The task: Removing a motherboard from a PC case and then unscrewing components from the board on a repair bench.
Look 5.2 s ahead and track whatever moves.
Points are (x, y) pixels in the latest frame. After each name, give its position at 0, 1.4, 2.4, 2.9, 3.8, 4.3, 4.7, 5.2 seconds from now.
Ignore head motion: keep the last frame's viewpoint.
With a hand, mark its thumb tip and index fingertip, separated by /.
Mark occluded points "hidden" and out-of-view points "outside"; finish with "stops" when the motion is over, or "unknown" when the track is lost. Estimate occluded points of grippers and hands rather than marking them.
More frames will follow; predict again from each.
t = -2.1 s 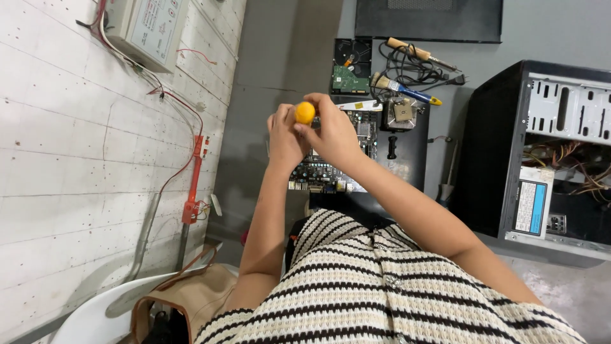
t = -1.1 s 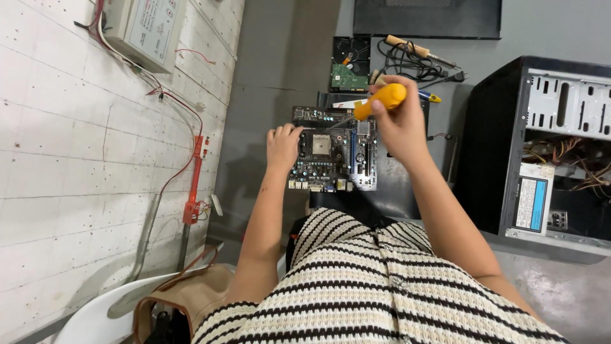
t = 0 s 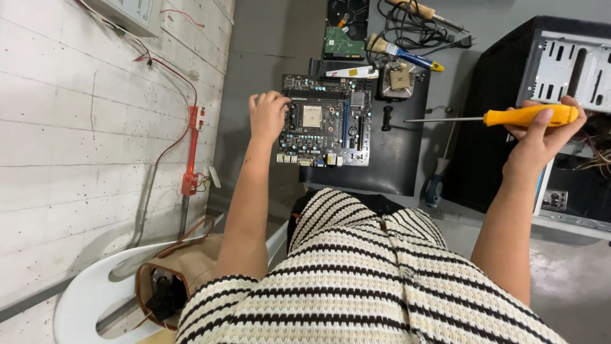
yellow-handled screwdriver: (501, 118) (501, 121) (368, 90) (346, 91) (331, 89) (331, 88) (320, 83) (316, 83)
left hand: (285, 106)/(290, 101) (289, 107)/(288, 107) (289, 112)/(286, 108) (291, 114)/(291, 110) (299, 118)/(290, 111) (300, 118)/(291, 113) (299, 118)/(282, 108) (291, 108)/(292, 105)
right hand: (551, 109)/(561, 101) (548, 113)/(563, 105) (382, 79)/(400, 57) (350, 83)/(363, 61) (333, 85)/(344, 65) (333, 82)/(343, 62) (320, 79)/(330, 57) (315, 82)/(322, 58)

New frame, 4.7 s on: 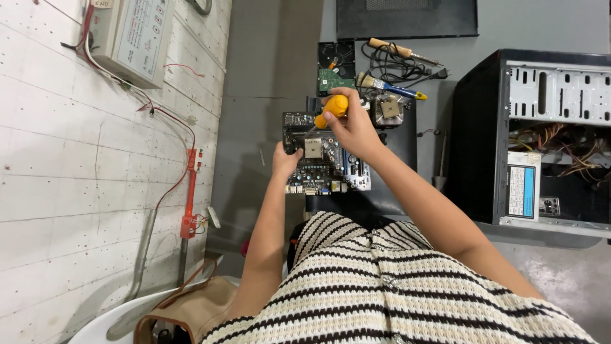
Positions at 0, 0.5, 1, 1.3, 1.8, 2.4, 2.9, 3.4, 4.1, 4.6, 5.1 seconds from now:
yellow-handled screwdriver: (327, 116) (323, 116) (317, 115) (316, 112) (306, 120) (295, 128) (293, 122) (299, 111) (292, 111) (303, 104) (336, 93)
left hand: (301, 151)/(284, 143) (293, 141)/(294, 139) (294, 142)/(293, 141) (291, 146)/(293, 141) (290, 145)/(292, 141) (291, 144)/(292, 142) (300, 128)/(295, 111) (302, 123)/(298, 109) (307, 118)/(294, 116) (297, 125)/(297, 108) (291, 141)/(296, 134)
right hand: (327, 112)/(333, 93) (322, 115)/(327, 94) (316, 114)/(321, 93) (315, 111)/(320, 89) (302, 126)/(301, 104) (290, 141)/(292, 117) (302, 130)/(286, 98) (307, 118)/(299, 88) (297, 125)/(297, 94) (299, 118)/(300, 85) (333, 90)/(342, 71)

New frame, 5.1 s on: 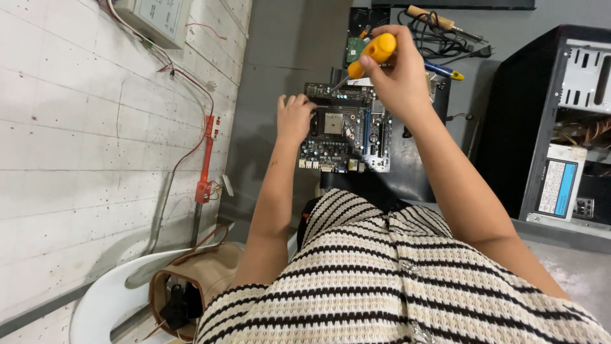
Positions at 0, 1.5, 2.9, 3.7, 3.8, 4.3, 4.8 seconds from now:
yellow-handled screwdriver: (365, 63) (534, 114) stops
right hand: (362, 59)/(374, 38) (573, 112)/(586, 107) (569, 113)/(587, 109) stops

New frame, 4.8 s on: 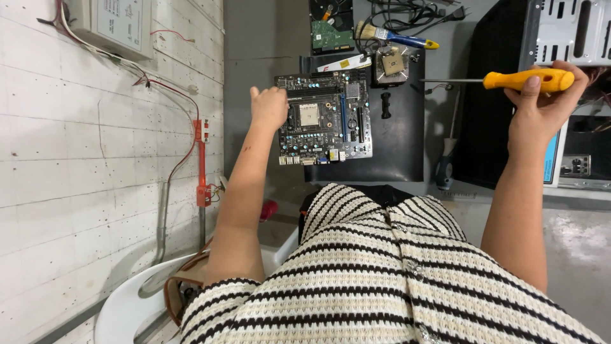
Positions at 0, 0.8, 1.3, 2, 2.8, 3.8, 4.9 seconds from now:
yellow-handled screwdriver: (501, 81) (506, 77) (506, 84) (499, 86) (296, 123) (273, 113) (268, 109)
left hand: (282, 104)/(283, 107) (333, 100)/(329, 99) (412, 64)/(412, 64) (271, 121)/(274, 116) (285, 130)/(284, 132) stops
right hand: (534, 74)/(554, 67) (543, 72)/(560, 66) (540, 78)/(555, 70) (533, 84)/(555, 71) (297, 124)/(305, 101) (277, 124)/(269, 99) (266, 112)/(261, 89)

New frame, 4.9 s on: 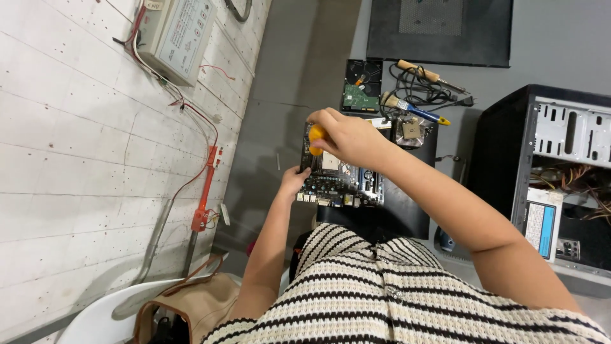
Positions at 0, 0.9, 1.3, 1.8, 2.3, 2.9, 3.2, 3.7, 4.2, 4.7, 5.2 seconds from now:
yellow-handled screwdriver: (316, 140) (309, 150) (301, 146) (302, 144) (306, 139) (310, 144) (316, 139) (317, 138) (322, 138) stops
left hand: (311, 167)/(309, 170) (312, 165)/(299, 141) (311, 150)/(307, 149) (313, 152)/(305, 150) (311, 153)/(309, 139) (318, 156)/(312, 145) (314, 155)/(315, 147) (318, 161)/(322, 152) (321, 154)/(319, 142) (321, 155)/(318, 141) (316, 158)/(316, 141)
right hand: (314, 142)/(313, 123) (311, 149)/(299, 139) (297, 158)/(302, 130) (311, 141)/(303, 127) (310, 143)/(310, 123) (303, 156)/(306, 129) (311, 153)/(308, 118) (314, 154)/(313, 118) (312, 149)/(321, 120) (317, 144)/(320, 123) (324, 144)/(326, 124)

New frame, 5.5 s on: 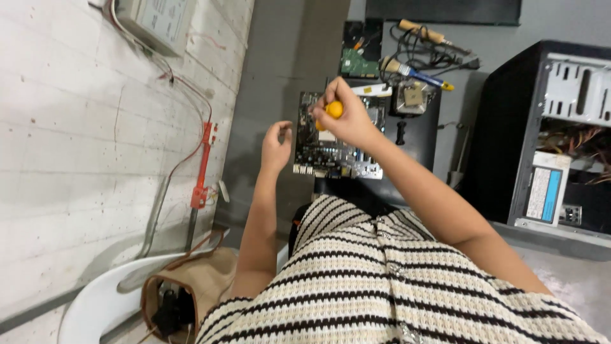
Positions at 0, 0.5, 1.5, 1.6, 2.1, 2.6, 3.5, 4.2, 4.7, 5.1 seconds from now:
yellow-handled screwdriver: (329, 115) (327, 107) (361, 100) (362, 100) (365, 103) (395, 99) (498, 100) (501, 99) stops
left hand: (289, 130)/(292, 124) (304, 145)/(305, 140) stops
right hand: (315, 111)/(327, 100) (322, 104)/(322, 87) (361, 88)/(369, 76) (362, 89)/(371, 77) (366, 90)/(375, 81) (407, 87)/(420, 72) (511, 88)/(531, 81) (518, 83)/(538, 77) stops

